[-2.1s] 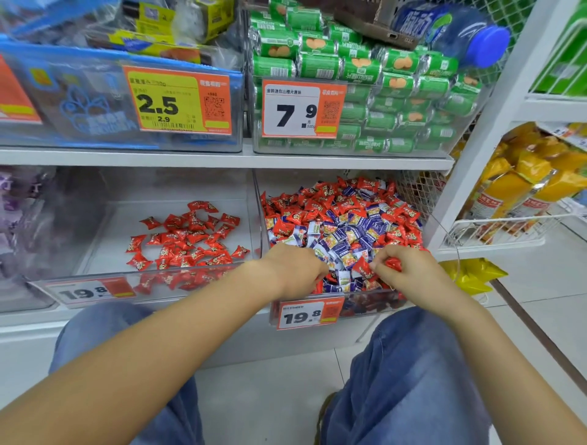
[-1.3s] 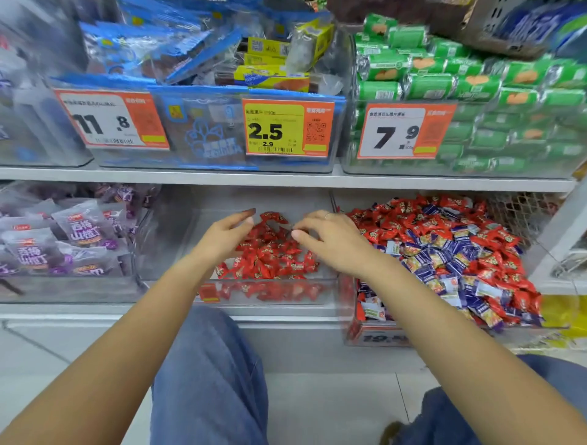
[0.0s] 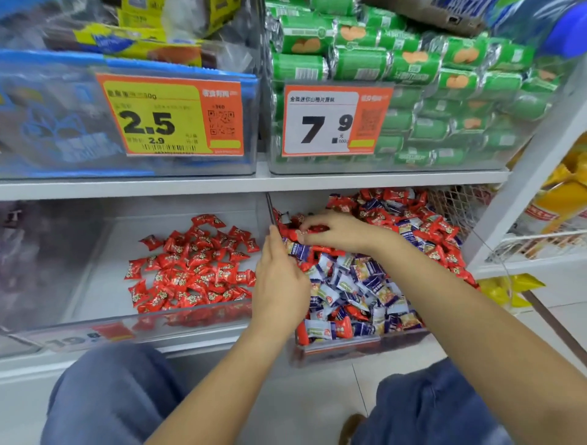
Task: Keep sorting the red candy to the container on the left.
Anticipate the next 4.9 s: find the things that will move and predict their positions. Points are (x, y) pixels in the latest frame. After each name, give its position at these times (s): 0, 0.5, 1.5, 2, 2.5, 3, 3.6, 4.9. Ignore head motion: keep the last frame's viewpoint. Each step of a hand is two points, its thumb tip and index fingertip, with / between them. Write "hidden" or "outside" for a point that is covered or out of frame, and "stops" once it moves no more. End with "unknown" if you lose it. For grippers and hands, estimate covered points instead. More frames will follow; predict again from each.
clear bin of mixed candy: (371, 275) (376, 279) (387, 279) stops
handful of red candies: hidden hidden (334, 238) (366, 248) (338, 238) (322, 253) (334, 240) (338, 234)
handful of red candies: hidden hidden (446, 277) (411, 293) (432, 268) (365, 267) (410, 253) (374, 284)
left hand: (289, 259)/(270, 219) (291, 255)/(272, 224) (340, 237)/(355, 232) (382, 254)/(370, 234) (340, 219)/(323, 231) (328, 258)/(343, 225) (344, 233)/(347, 229) (347, 230)/(345, 222)
right hand: (297, 238)/(296, 231) (417, 236)/(393, 226) (426, 276)/(424, 277) (392, 283)/(401, 285) (415, 254)/(403, 241) (353, 263)/(342, 233) (400, 248)/(392, 235) (363, 289)/(368, 270)

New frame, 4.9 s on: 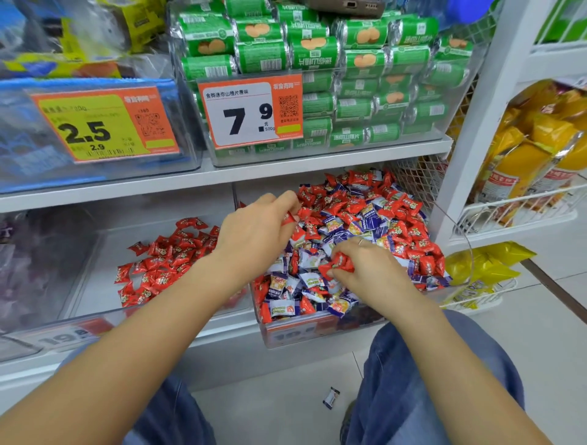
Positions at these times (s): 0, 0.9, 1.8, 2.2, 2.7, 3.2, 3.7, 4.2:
clear bin of mixed candy: (344, 257) (344, 257) (344, 257) (340, 251) (340, 261) (333, 256) (332, 254) (333, 259)
handful of red candies: (292, 218) (138, 254) hidden hidden hidden hidden hidden hidden
handful of red candies: (338, 263) (185, 255) hidden hidden hidden hidden hidden hidden
left hand: (297, 213)/(295, 206) (121, 236)/(127, 232) (301, 243)/(304, 208) (441, 274)/(441, 241) (372, 239)/(366, 224) (424, 269)/(426, 248) (396, 260)/(395, 233) (356, 260)/(357, 231)
right hand: (326, 268)/(332, 251) (191, 247)/(190, 231) (437, 235)/(458, 214) (453, 252)/(451, 231) (458, 260)/(452, 239) (446, 251)/(452, 238) (451, 256)/(452, 240) (461, 238)/(455, 222)

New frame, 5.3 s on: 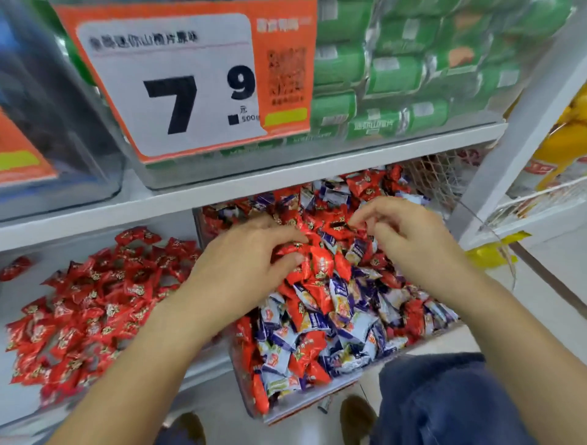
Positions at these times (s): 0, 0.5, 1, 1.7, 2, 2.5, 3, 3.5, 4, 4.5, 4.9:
handful of red candies: (292, 250) (264, 232) (272, 262) (301, 275) (274, 248) (283, 258) (301, 277) (310, 241) (310, 228) (307, 235) (242, 252)
handful of red candies: hidden (347, 249) (336, 257) (367, 264) (343, 268) (381, 236) (336, 245) (409, 230) (348, 229) (332, 235) (365, 229)
left hand: (307, 251)/(315, 230) (266, 235)/(280, 234) (263, 252)/(279, 223) (324, 272)/(301, 248) (290, 246)/(278, 232) (279, 254)/(295, 231) (316, 271)/(310, 242) (321, 242)/(303, 233) (307, 244)/(308, 226) (312, 235)/(309, 230) (268, 243)/(266, 242)
right hand: (372, 222)/(348, 224) (340, 251)/(329, 239) (307, 266)/(311, 242) (343, 261)/(330, 243) (315, 274)/(316, 263) (360, 234)/(372, 231) (317, 248)/(315, 218) (394, 225)/(403, 225) (336, 235)/(327, 197) (329, 240)/(317, 223) (359, 227)/(352, 226)

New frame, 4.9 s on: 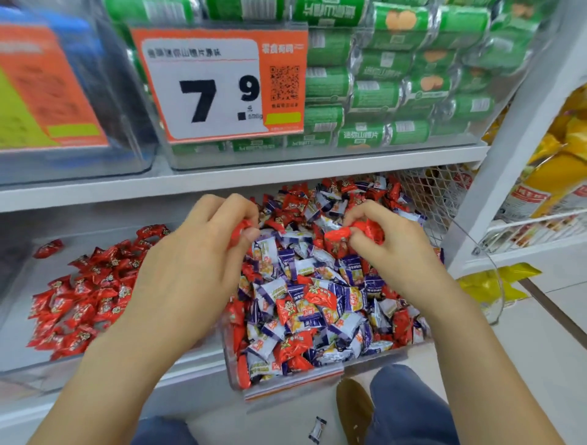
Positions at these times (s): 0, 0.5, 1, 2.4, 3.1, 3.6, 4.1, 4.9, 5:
handful of red candies: (240, 229) (103, 256) (97, 281) hidden hidden hidden hidden hidden hidden
handful of red candies: (356, 233) (219, 244) (141, 274) hidden hidden hidden hidden hidden hidden
handful of red candies: hidden hidden hidden hidden hidden hidden hidden (368, 252) (350, 241)
handful of red candies: hidden hidden hidden (343, 254) (422, 270) (392, 256) (396, 281) (429, 256) (420, 253)
left hand: (262, 223)/(262, 224) (129, 249)/(127, 254) (95, 270)/(94, 241) (287, 257)/(286, 232) (326, 288)/(320, 281) (308, 249)/(308, 255) (336, 256)/(329, 239) (371, 249)/(359, 250) (357, 240)/(350, 230)
right hand: (351, 231)/(344, 229) (193, 250)/(182, 248) (145, 263)/(126, 243) (328, 255)/(324, 246) (412, 266)/(405, 257) (385, 258)/(380, 236) (369, 296)/(364, 252) (419, 258)/(419, 250) (411, 256)/(406, 241)

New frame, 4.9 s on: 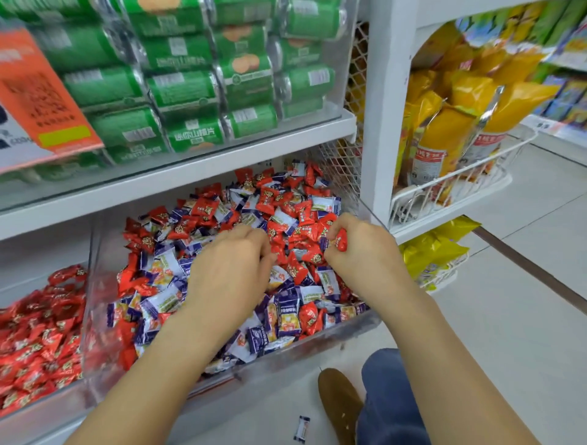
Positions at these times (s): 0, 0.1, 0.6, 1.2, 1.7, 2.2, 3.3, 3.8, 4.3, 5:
handful of red candies: (273, 250) (252, 243) (293, 240) (300, 229) (309, 244) (90, 270) hidden hidden hidden hidden
handful of red candies: (339, 239) (330, 238) (306, 267) (322, 237) (325, 245) (223, 264) hidden hidden hidden hidden
handful of red candies: hidden hidden hidden hidden hidden hidden hidden (118, 278) (106, 280) (188, 348)
handful of red candies: hidden hidden hidden hidden hidden hidden hidden hidden (280, 254) (292, 249)
left hand: (275, 246)/(265, 249) (257, 240)/(252, 231) (297, 258)/(296, 216) (306, 241)/(306, 211) (312, 248)/(310, 232) (125, 269)/(115, 266) (81, 277)/(86, 261) (134, 278)/(113, 247) (114, 272)/(109, 245) (211, 330)/(191, 266)
right hand: (331, 243)/(328, 235) (321, 243)/(315, 229) (303, 273)/(295, 246) (312, 243)/(316, 205) (317, 247)/(320, 234) (193, 268)/(211, 266) (197, 244)/(196, 233) (276, 234)/(286, 229) (270, 260)/(265, 248) (287, 250)/(278, 247)

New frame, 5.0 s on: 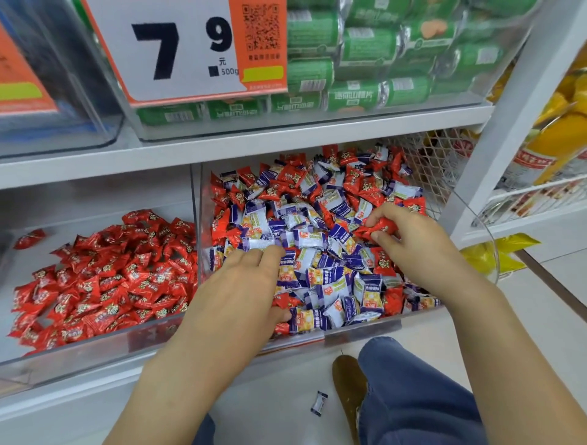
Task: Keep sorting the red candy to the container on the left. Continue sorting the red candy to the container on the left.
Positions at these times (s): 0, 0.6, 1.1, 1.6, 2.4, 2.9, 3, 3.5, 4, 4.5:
handful of red candies: (283, 303) (287, 249) (311, 222) (361, 183) (329, 180) (336, 217) (333, 224) (336, 193) (360, 203) (355, 214)
handful of red candies: (378, 229) (385, 206) (400, 253) (390, 242) (378, 200) (391, 208) (379, 217) (384, 220) (406, 216) (381, 219)
left hand: (303, 291)/(292, 227) (277, 269)/(290, 227) (293, 230)/(328, 200) (374, 182)/(358, 173) (343, 179)/(334, 172) (338, 211)/(346, 207) (334, 217)/(347, 211) (358, 196)/(340, 198) (360, 203)/(359, 167) (354, 207)/(356, 194)
right hand: (371, 230)/(365, 225) (379, 202)/(384, 218) (378, 249)/(391, 254) (379, 244)/(382, 246) (385, 203)/(367, 179) (373, 209)/(382, 209) (366, 217)/(361, 210) (360, 225)/(371, 228) (406, 219)/(419, 198) (379, 229)/(372, 197)

